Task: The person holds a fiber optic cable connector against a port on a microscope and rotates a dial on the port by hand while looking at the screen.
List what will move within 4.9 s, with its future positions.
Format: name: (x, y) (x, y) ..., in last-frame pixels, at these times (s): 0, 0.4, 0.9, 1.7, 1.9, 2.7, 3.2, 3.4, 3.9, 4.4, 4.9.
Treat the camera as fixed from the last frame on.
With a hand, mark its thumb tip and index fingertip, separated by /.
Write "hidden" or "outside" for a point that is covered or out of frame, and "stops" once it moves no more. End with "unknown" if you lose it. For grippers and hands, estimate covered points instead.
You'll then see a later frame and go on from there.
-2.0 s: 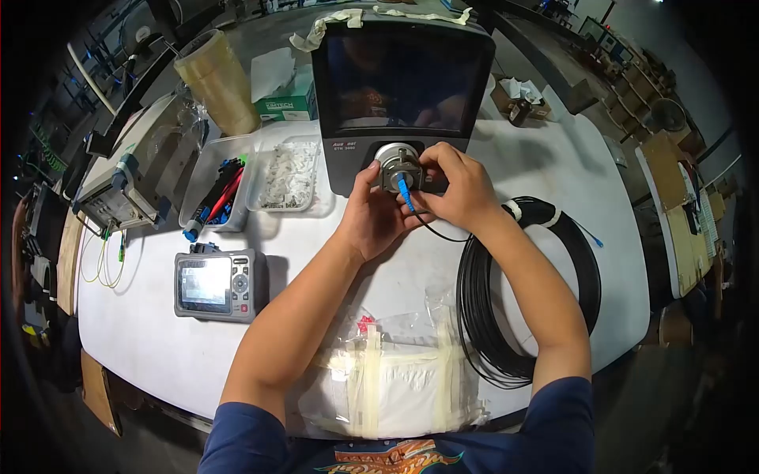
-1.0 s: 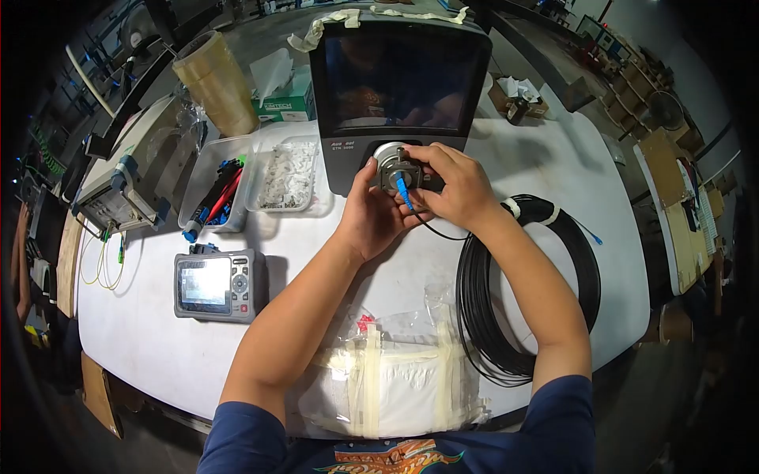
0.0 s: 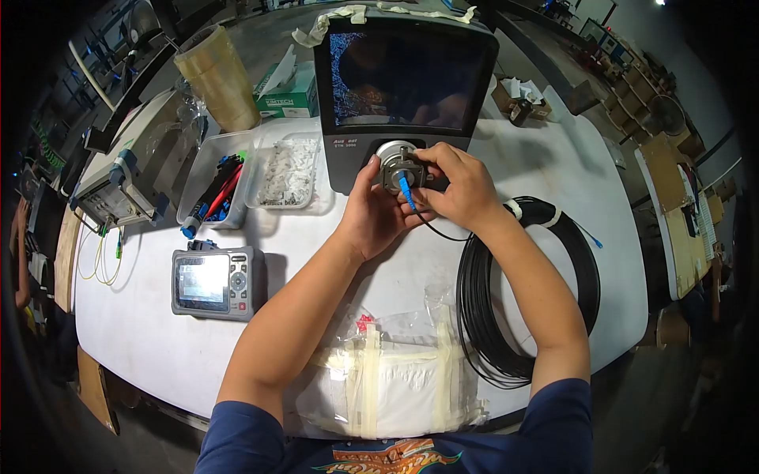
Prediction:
left hand: (372, 153)/(422, 163) (373, 155)/(422, 163) (375, 158)/(421, 162) (373, 159)/(423, 177) (373, 159)/(425, 178) (376, 141)/(426, 169) (392, 142)/(421, 168) (392, 142)/(421, 168) (393, 145)/(420, 167) (393, 147)/(421, 169) (381, 145)/(419, 169)
right hand: (410, 190)/(420, 156) (410, 190)/(420, 157) (415, 191)/(414, 150) (425, 184)/(418, 148) (433, 173)/(418, 154) (429, 178)/(415, 149) (423, 184)/(412, 148) (422, 184)/(411, 148) (420, 185)/(409, 147) (424, 180)/(411, 144) (416, 187)/(410, 145)

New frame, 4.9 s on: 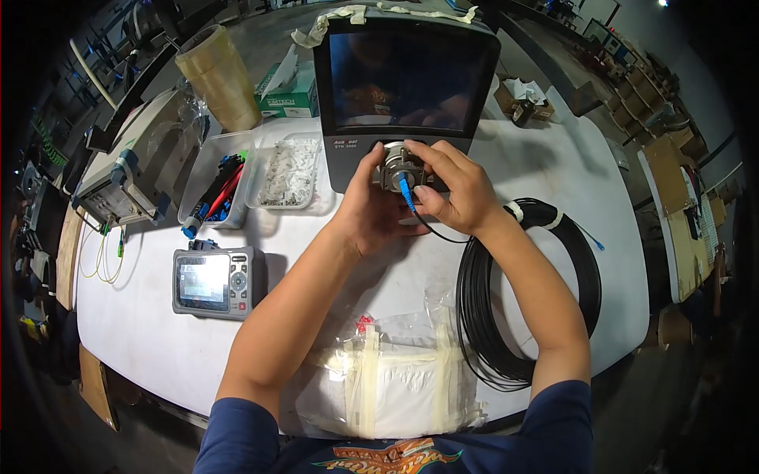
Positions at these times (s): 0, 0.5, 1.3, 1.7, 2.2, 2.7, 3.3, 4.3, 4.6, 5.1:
right hand: (418, 187)/(411, 145) (416, 189)/(416, 153) (418, 186)/(418, 155) (410, 195)/(418, 155) (408, 197)/(424, 160) (410, 193)/(413, 151) (411, 191)/(418, 156) (412, 192)/(415, 151) (415, 189)/(410, 145) (415, 194)/(410, 143)

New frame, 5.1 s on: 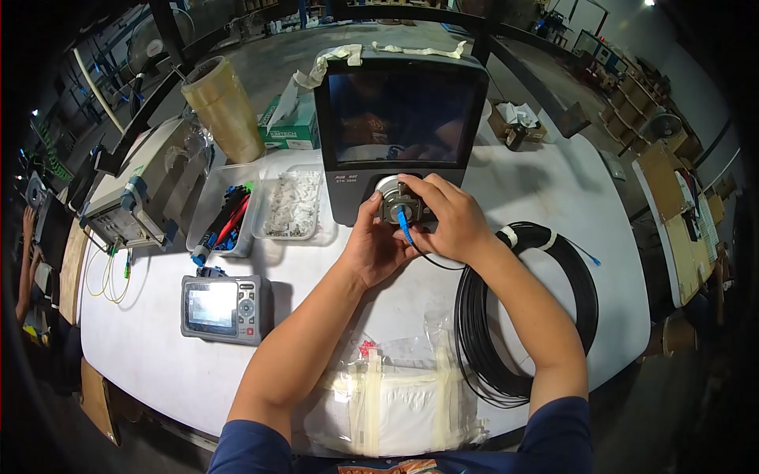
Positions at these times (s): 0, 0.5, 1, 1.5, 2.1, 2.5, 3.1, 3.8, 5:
right hand: (413, 224)/(406, 176) (409, 227)/(404, 177) (406, 225)/(407, 181) (416, 222)/(414, 187) (410, 223)/(418, 191) (406, 223)/(407, 182) (409, 223)/(414, 185) (411, 222)/(416, 188) (409, 221)/(420, 193)

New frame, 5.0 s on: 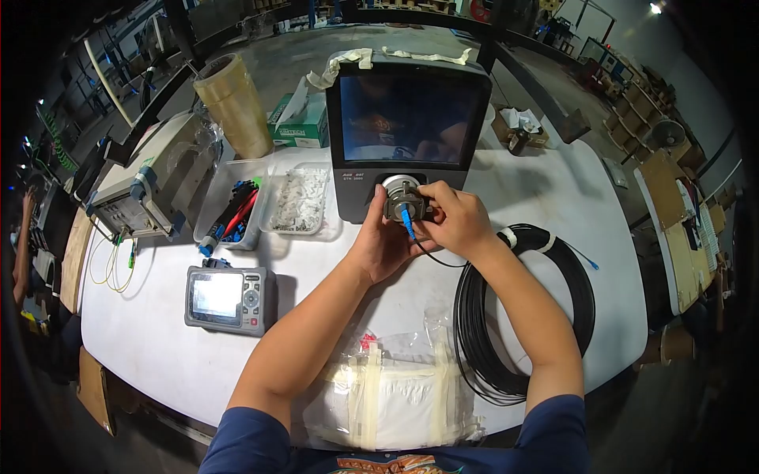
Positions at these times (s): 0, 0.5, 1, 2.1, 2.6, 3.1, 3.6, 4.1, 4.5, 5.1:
left hand: (374, 181)/(428, 197) (373, 184)/(427, 199) (373, 182)/(428, 200) (375, 184)/(427, 201) (374, 186)/(422, 203) (376, 184)/(425, 201) (375, 185)/(423, 199) (395, 173)/(423, 199) (397, 176)/(423, 197) (385, 177)/(425, 202)
right hand: (412, 220)/(423, 193) (412, 221)/(421, 188) (409, 223)/(420, 186) (410, 224)/(418, 183) (408, 222)/(413, 179) stops

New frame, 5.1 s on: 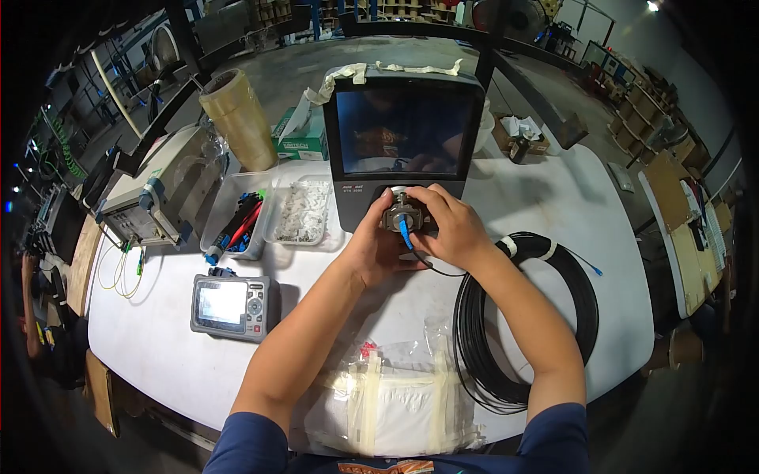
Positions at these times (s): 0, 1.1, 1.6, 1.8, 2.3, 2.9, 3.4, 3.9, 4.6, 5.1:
right hand: (409, 234)/(410, 190) (422, 211)/(431, 215) (428, 211)/(434, 218) (427, 211)/(434, 217) (426, 209)/(424, 200) (418, 225)/(412, 194) (418, 227)/(412, 198) (419, 224)/(413, 198) (429, 211)/(422, 199) (427, 214)/(420, 195)

